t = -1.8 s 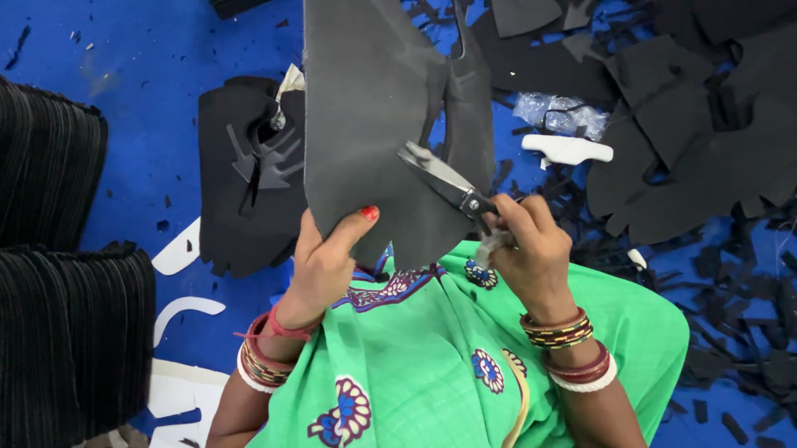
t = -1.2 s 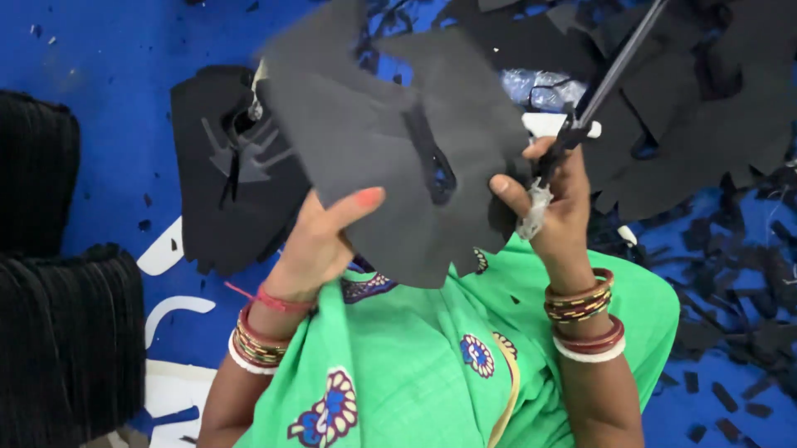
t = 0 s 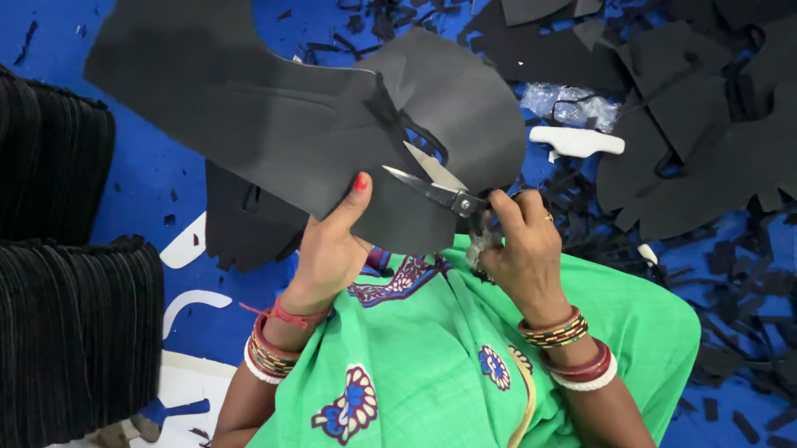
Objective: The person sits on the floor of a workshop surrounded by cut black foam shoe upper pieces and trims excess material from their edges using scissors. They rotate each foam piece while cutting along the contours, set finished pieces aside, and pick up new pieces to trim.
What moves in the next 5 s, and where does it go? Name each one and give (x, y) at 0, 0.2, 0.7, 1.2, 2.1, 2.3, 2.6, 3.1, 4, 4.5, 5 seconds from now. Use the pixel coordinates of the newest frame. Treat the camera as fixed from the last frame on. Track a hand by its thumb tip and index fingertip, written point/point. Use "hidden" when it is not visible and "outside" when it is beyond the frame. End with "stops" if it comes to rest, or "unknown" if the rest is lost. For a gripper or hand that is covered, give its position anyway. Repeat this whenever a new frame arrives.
metal scissors with wrapped black handles: (463, 204) (466, 200) (472, 195) (468, 189) (530, 152) (601, 123) outside outside (638, 155) (489, 212) (488, 205)
black foam shoe upper: (361, 137) (355, 143) (348, 149) (351, 158) (384, 167) (255, 142) hidden hidden hidden hidden hidden
black foam shoe upper: (707, 159) (707, 159) (707, 159) (707, 159) (707, 159) (707, 159) (707, 159) (719, 147) (291, 122) (310, 172) (306, 176)
left hand: (356, 180)/(371, 154) (363, 184)/(375, 157) (355, 197)/(370, 168) (361, 210)/(387, 178) (361, 194)/(439, 165) (350, 204)/(386, 191) (273, 181)/(277, 159) (328, 174)/(308, 144) (321, 149)/(338, 87) (302, 233)/(336, 105) (305, 252)/(365, 137)
right hand: (486, 227)/(493, 197) (494, 225)/(493, 198) (490, 218)/(513, 182) (484, 205)/(491, 182) (484, 193)/(505, 174) (553, 166)/(577, 144) (737, 140)/outside (777, 174)/(796, 171) (557, 195)/(588, 175) (505, 222)/(517, 195) (500, 218)/(506, 192)

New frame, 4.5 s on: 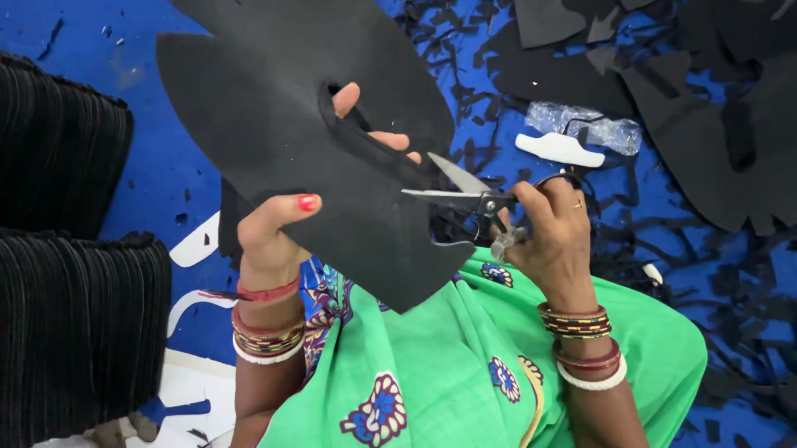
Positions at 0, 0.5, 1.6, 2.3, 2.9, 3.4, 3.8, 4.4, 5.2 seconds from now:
metal scissors with wrapped black handles: (489, 204) (489, 197) (477, 214) (496, 184) (513, 208) (492, 214) (486, 206) (575, 171) (544, 185)
black foam shoe upper: (324, 149) (321, 153) (367, 148) (352, 165) (324, 146) (372, 154) (363, 160) (431, 156) (394, 203)
left hand: (317, 203)/(352, 87) (319, 222)/(378, 118) (334, 171)/(359, 151) (349, 215)/(375, 128) (294, 193)/(343, 125) (340, 218)/(379, 166) (356, 221)/(363, 215) (424, 251)/(444, 212) (339, 234)/(349, 226)
right hand: (505, 215)/(518, 187) (500, 210)/(507, 184) (514, 220)/(503, 200) (495, 223)/(519, 184) (505, 242)/(522, 202) (510, 218)/(518, 191) (512, 217)/(513, 196) (501, 219)/(534, 189) (486, 226)/(519, 193)

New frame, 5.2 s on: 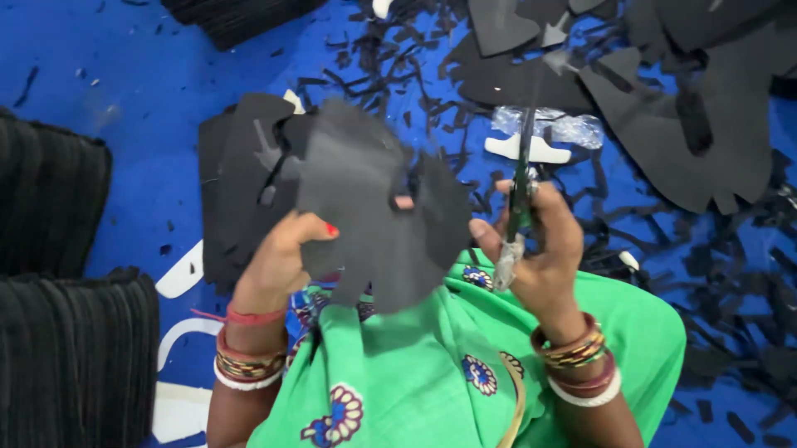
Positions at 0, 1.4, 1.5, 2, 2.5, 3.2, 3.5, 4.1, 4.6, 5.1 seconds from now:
metal scissors with wrapped black handles: (521, 187) (468, 221) (457, 228) (452, 223) (527, 154) (476, 206) (435, 217) (457, 211) (490, 168) (442, 181)
black foam shoe upper: (380, 212) (346, 196) (346, 196) (360, 181) (392, 185) (345, 162) (333, 161) (319, 163) (413, 189) (403, 162)
left hand: (327, 244)/(337, 236) (294, 228)/(308, 191) (312, 232)/(307, 220) (319, 247)/(324, 240) (388, 261)/(396, 230) (334, 198)/(352, 158) (334, 204)/(345, 168) (335, 202)/(334, 163) (453, 253)/(457, 218) (419, 188)/(434, 167)
right hand: (467, 230)/(496, 196) (480, 235)/(487, 207) (474, 235)/(479, 209) (476, 232)/(477, 212) (484, 214)/(482, 190) (470, 222)/(498, 194) (457, 246)/(466, 207) (474, 233)/(472, 207) (484, 201)/(497, 174) (478, 221)/(474, 183)

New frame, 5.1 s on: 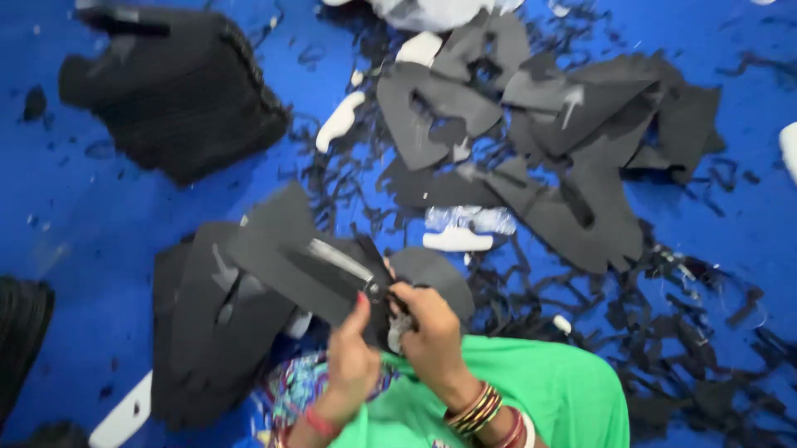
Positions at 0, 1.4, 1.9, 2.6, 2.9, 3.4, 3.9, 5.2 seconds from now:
metal scissors with wrapped black handles: (375, 287) (378, 304) (386, 289) (427, 280) (385, 292) (398, 286) (393, 305) (422, 289)
black foam shoe upper: (342, 276) (288, 268) (287, 271) (278, 277) (291, 276) (291, 284) (290, 284) (311, 294)
left hand: (358, 296)/(369, 278) (285, 274)/(315, 249) (293, 287)/(303, 263) (290, 289)/(302, 253) (304, 302)/(312, 282) (301, 300)/(313, 271) (315, 316)/(321, 290) (294, 295)/(339, 281)
right hand: (408, 318)/(400, 287) (417, 325)/(402, 297) (411, 324)/(410, 277) (417, 304)/(428, 281) (403, 315)/(407, 279) (406, 310)/(409, 285) (405, 312)/(407, 292) (410, 319)/(416, 289)

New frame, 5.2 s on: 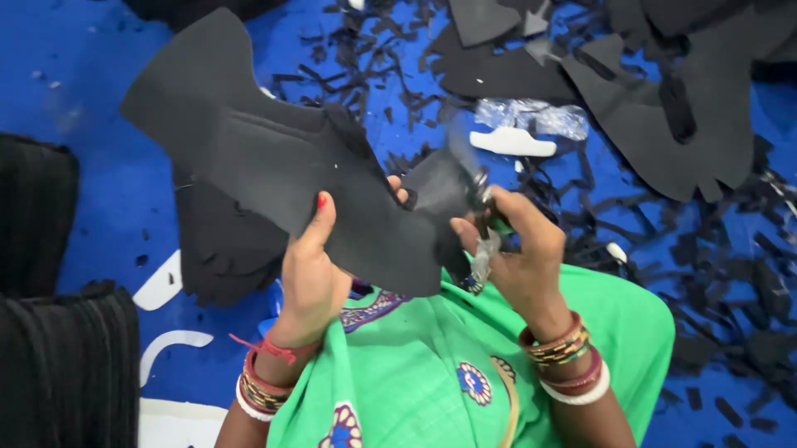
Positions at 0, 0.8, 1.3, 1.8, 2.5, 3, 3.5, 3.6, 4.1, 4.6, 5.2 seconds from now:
metal scissors with wrapped black handles: (481, 193) (568, 154) (445, 204) (439, 196) (458, 188) (535, 141) (660, 152) (679, 172) (671, 162) (631, 96) (718, 119)
black foam shoe upper: (342, 193) (325, 195) (343, 188) (342, 178) (345, 177) (352, 198) (101, 158) (59, 151) hidden hidden hidden
black foam shoe upper: (691, 112) (691, 112) (691, 112) (691, 112) (691, 112) (691, 112) (691, 112) (691, 112) (691, 112) outside hidden
left hand: (321, 193)/(376, 177) (301, 198)/(337, 174) (329, 224)/(369, 198) (320, 211)/(380, 191) (344, 207)/(394, 178) (233, 173)/(364, 142) unknown
right hand: (462, 228)/(473, 193) (514, 198)/(547, 181) (447, 229)/(468, 193) (426, 236)/(439, 219) (444, 233)/(465, 206) (478, 206)/(498, 188) (603, 172)/(636, 159) (624, 174)/(661, 164) (620, 179)/(656, 179) (631, 127)/(654, 97) (622, 173)/(631, 149)

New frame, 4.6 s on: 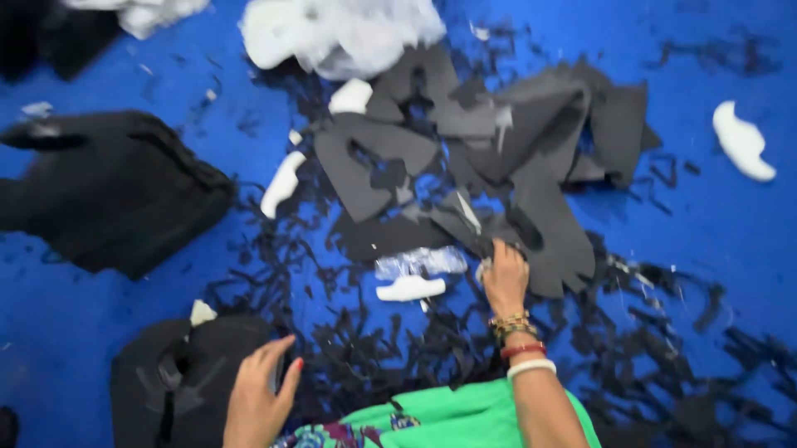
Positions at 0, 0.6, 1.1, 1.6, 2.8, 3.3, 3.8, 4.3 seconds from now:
metal scissors with wrapped black handles: (482, 241) (492, 268) (426, 345) (395, 312) (350, 381) (364, 386) (373, 404) (378, 385)
black foam shoe upper: (536, 227) outside outside outside (142, 421) (178, 434) outside outside
left hand: (297, 364)/(288, 338) (361, 390)/(362, 348) outside/(301, 390) (238, 406)/(275, 381) outside/(180, 366) (154, 409)/(230, 372) (198, 401)/(269, 388) (203, 394)/(279, 380)
right hand: (493, 261)/(496, 239) (456, 317)/(459, 297) (406, 437)/(402, 351) (390, 366)/(396, 335) (373, 381)/(364, 362) (390, 379)/(378, 364) (398, 392)/(383, 377) (407, 372)/(390, 367)

